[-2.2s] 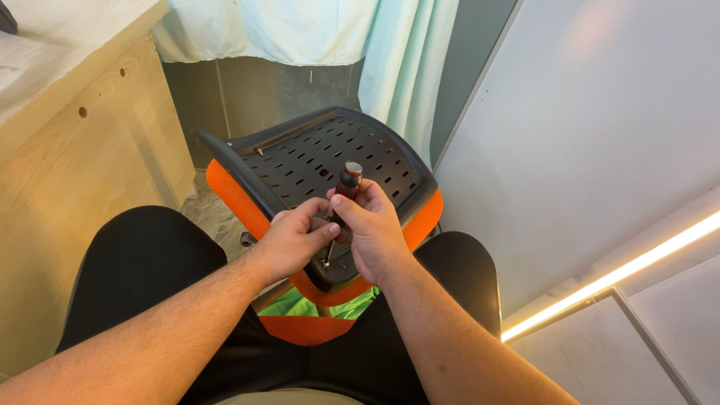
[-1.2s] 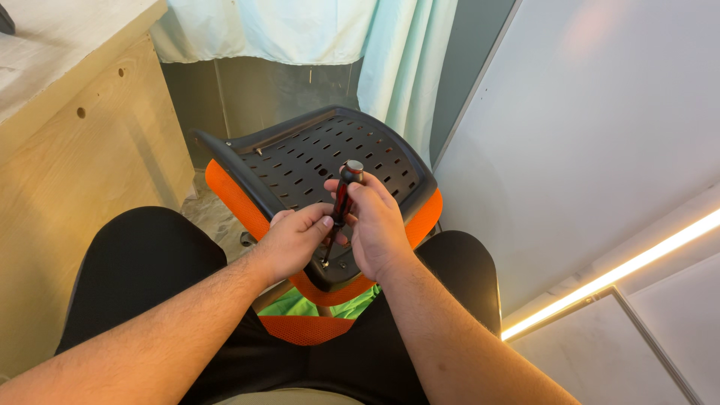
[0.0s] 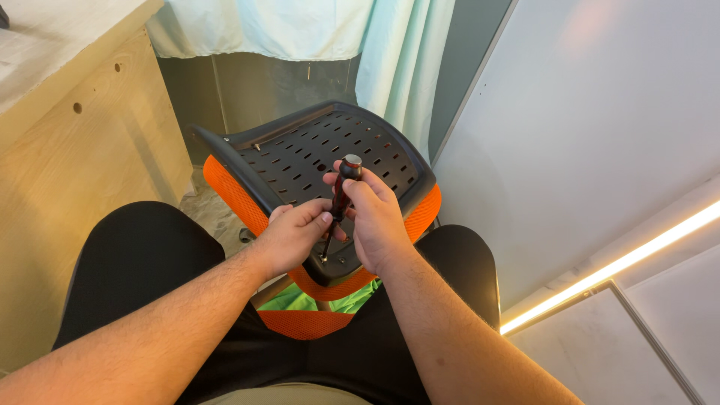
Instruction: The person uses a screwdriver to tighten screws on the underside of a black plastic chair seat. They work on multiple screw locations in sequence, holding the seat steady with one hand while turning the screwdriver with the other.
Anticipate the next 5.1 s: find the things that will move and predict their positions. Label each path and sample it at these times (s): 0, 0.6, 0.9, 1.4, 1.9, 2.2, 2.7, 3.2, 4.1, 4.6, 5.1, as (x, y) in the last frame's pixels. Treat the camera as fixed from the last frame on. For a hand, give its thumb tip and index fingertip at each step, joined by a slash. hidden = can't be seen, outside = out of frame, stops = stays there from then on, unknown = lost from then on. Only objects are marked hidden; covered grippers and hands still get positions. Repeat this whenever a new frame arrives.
left hand: (330, 215)/(343, 210) (332, 219)/(343, 214) (328, 220)/(340, 215) (333, 229)/(335, 214) (326, 227)/(339, 222) (327, 225)/(340, 225) (333, 225)/(339, 221) (335, 229)/(337, 219) (329, 226)/(340, 223) (333, 233)/(336, 222) (328, 222)/(341, 220)
right hand: (348, 184)/(337, 169) (351, 183)/(343, 168) (351, 188)/(340, 170) (337, 187)/(341, 176) (348, 192)/(338, 174) (348, 192)/(338, 173) (342, 187)/(345, 173) (347, 181)/(345, 171) (363, 181)/(341, 163) (341, 178)/(349, 169) (362, 180)/(343, 168)

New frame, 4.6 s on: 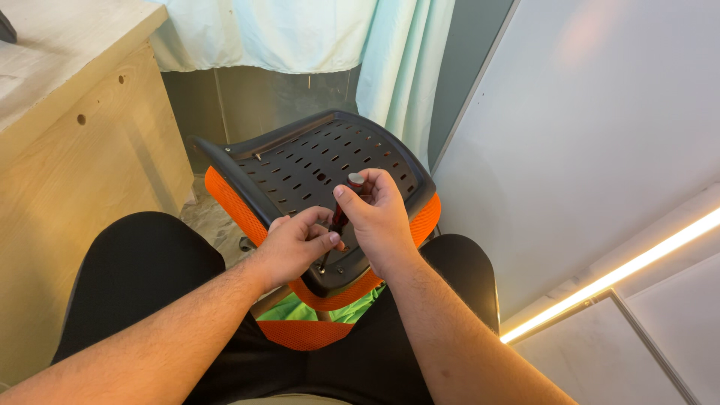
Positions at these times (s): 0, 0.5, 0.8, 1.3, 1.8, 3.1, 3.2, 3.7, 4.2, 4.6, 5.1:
left hand: (334, 237)/(337, 226) (328, 226)/(341, 224) (333, 225)/(347, 218) (335, 232)/(338, 215) (333, 222)/(346, 212) (331, 229)/(343, 219) (338, 233)/(342, 216) (334, 228)/(347, 221) (336, 241)/(334, 227) (337, 238)/(339, 227) (333, 224)/(345, 218)
right hand: (342, 183)/(349, 173) (362, 185)/(343, 172) (368, 179)/(351, 168) (347, 175)/(355, 170) (362, 176)/(348, 169) (363, 182)/(349, 172) (351, 177)/(353, 169) (358, 186)/(349, 169) (339, 189)/(345, 177) (340, 192)/(351, 177) (345, 190)/(338, 160)

